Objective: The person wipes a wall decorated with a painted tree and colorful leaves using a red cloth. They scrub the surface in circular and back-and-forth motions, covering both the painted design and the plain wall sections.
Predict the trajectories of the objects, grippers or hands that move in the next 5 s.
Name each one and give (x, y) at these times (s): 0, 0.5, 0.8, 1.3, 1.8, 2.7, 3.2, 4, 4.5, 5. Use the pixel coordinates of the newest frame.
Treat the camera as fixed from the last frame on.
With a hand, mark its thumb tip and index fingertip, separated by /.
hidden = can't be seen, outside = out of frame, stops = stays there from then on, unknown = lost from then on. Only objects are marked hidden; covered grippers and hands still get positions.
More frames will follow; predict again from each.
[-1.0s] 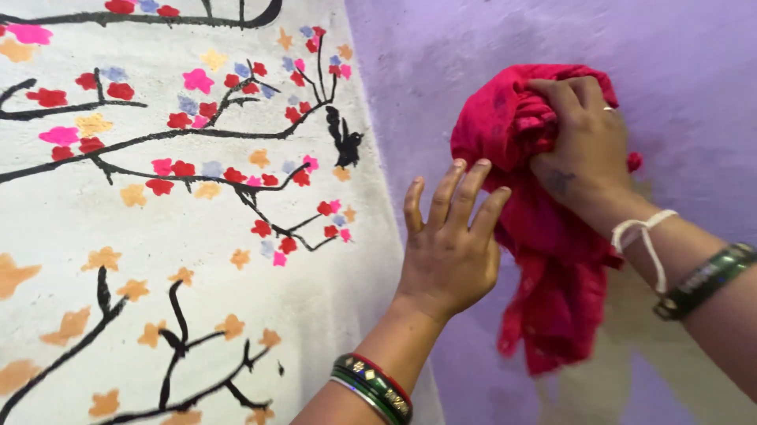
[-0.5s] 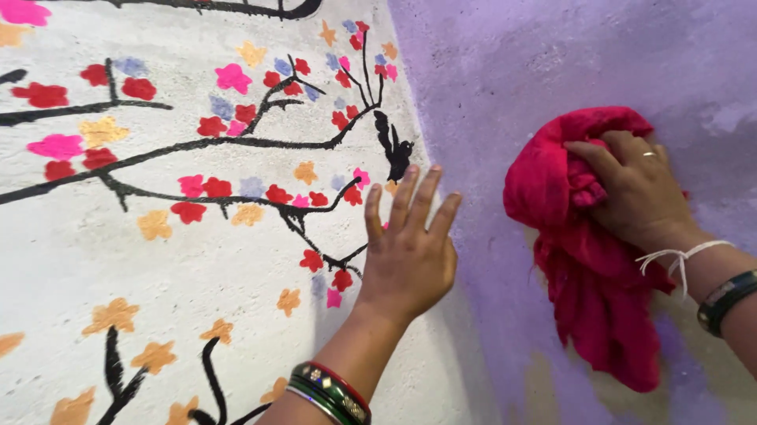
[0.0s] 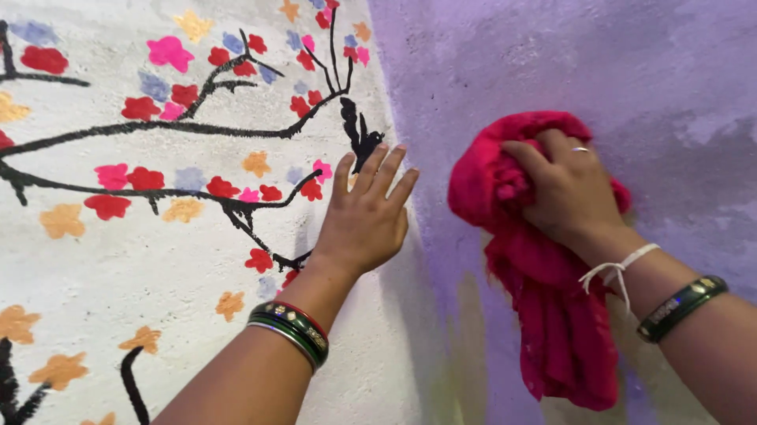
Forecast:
red cloth: (538, 242) (402, 163) (387, 228) (370, 262) (379, 407) (375, 323) (399, 378) (398, 348) (375, 364) (401, 322)
left hand: (399, 207)/(412, 171) (362, 228)/(346, 183) (343, 222)/(334, 179) (317, 269)/(305, 225) (301, 308)/(300, 269) (312, 335)/(315, 291) (313, 338)/(313, 293) stops
right hand: (522, 193)/(504, 145) (417, 128)/(419, 61) (384, 221)/(396, 170) (386, 198)/(388, 161) (376, 361)/(377, 323) (376, 306)/(399, 279) (407, 352)/(421, 338) (405, 322)/(442, 306) (378, 340)/(392, 309) (402, 324)/(421, 284)

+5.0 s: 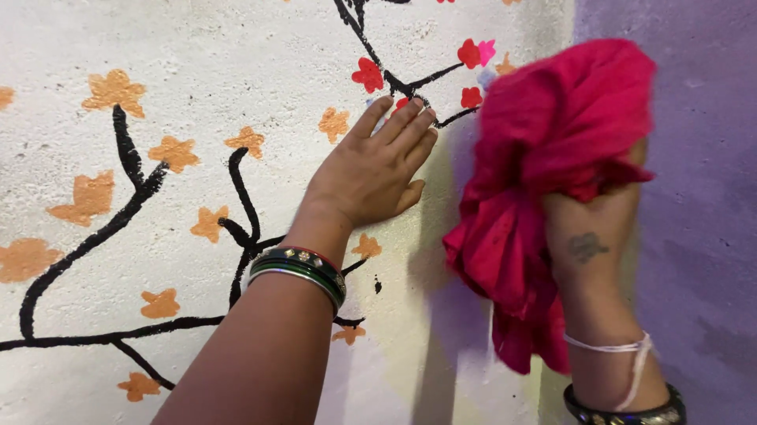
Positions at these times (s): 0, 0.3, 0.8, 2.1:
red cloth: (538, 177) (510, 330) (563, 234) outside
left hand: (422, 184)/(428, 129) (424, 185)/(428, 134) (475, 288)/(501, 249) outside
right hand: (540, 180)/(583, 131) (540, 300)/(545, 257) (573, 224)/(631, 181) outside

